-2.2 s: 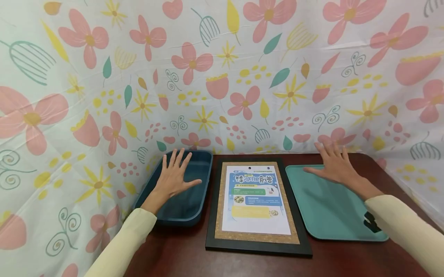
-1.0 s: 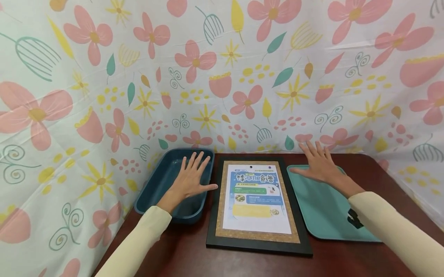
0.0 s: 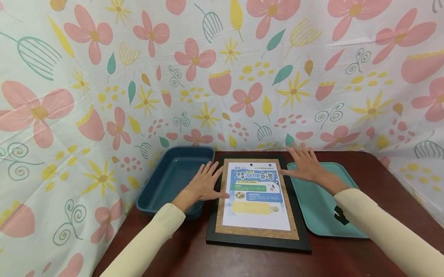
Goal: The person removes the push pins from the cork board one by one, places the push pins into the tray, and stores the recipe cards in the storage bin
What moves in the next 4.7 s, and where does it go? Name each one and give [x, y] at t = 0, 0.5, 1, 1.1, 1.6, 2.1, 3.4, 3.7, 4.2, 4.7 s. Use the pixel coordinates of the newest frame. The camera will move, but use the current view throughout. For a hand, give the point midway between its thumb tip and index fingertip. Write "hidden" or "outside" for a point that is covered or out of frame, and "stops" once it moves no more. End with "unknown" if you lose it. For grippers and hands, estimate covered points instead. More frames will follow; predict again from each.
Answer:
right hand: [291, 159] [286, 162] [281, 164] [279, 164] [274, 166] [268, 167] [262, 166] [261, 165] stops

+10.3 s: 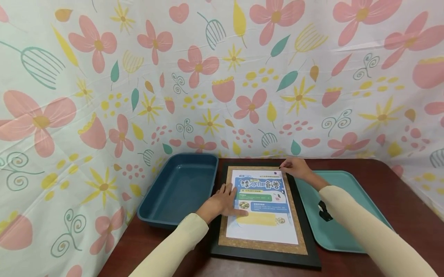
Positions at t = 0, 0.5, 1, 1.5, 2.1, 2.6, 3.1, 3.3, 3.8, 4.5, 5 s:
black push pin: [280, 168] [291, 171] [295, 172] [298, 175] [298, 176] [297, 176] [297, 177] [296, 177] [296, 177] [296, 177] hidden
right hand: [288, 169] [299, 171] [304, 173] [306, 176] [306, 178] [307, 178] [306, 177] [306, 177] [304, 173] [299, 172] [295, 172]

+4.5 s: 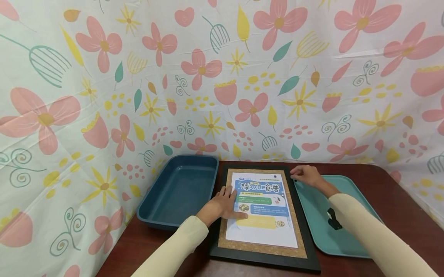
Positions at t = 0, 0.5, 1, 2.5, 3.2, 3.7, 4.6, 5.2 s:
right hand: [299, 175] [294, 175] [290, 176] [282, 177] stops

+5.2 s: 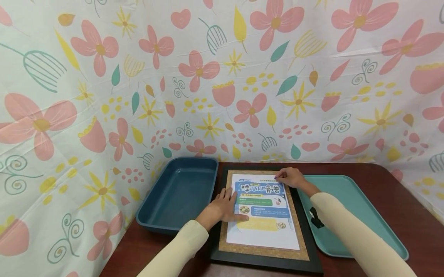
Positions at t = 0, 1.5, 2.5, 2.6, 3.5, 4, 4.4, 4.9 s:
purple push pin: [276, 177] [292, 178] [299, 182] [299, 183] stops
right hand: [284, 179] [300, 178] [309, 184] stops

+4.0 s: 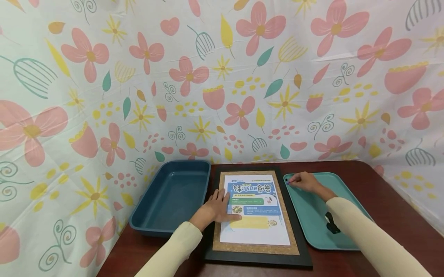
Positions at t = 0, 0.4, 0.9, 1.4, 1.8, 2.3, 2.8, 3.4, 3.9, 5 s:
right hand: [298, 184] [299, 183] [298, 184] [294, 185] [291, 186] [288, 188] [283, 190] [281, 192] stops

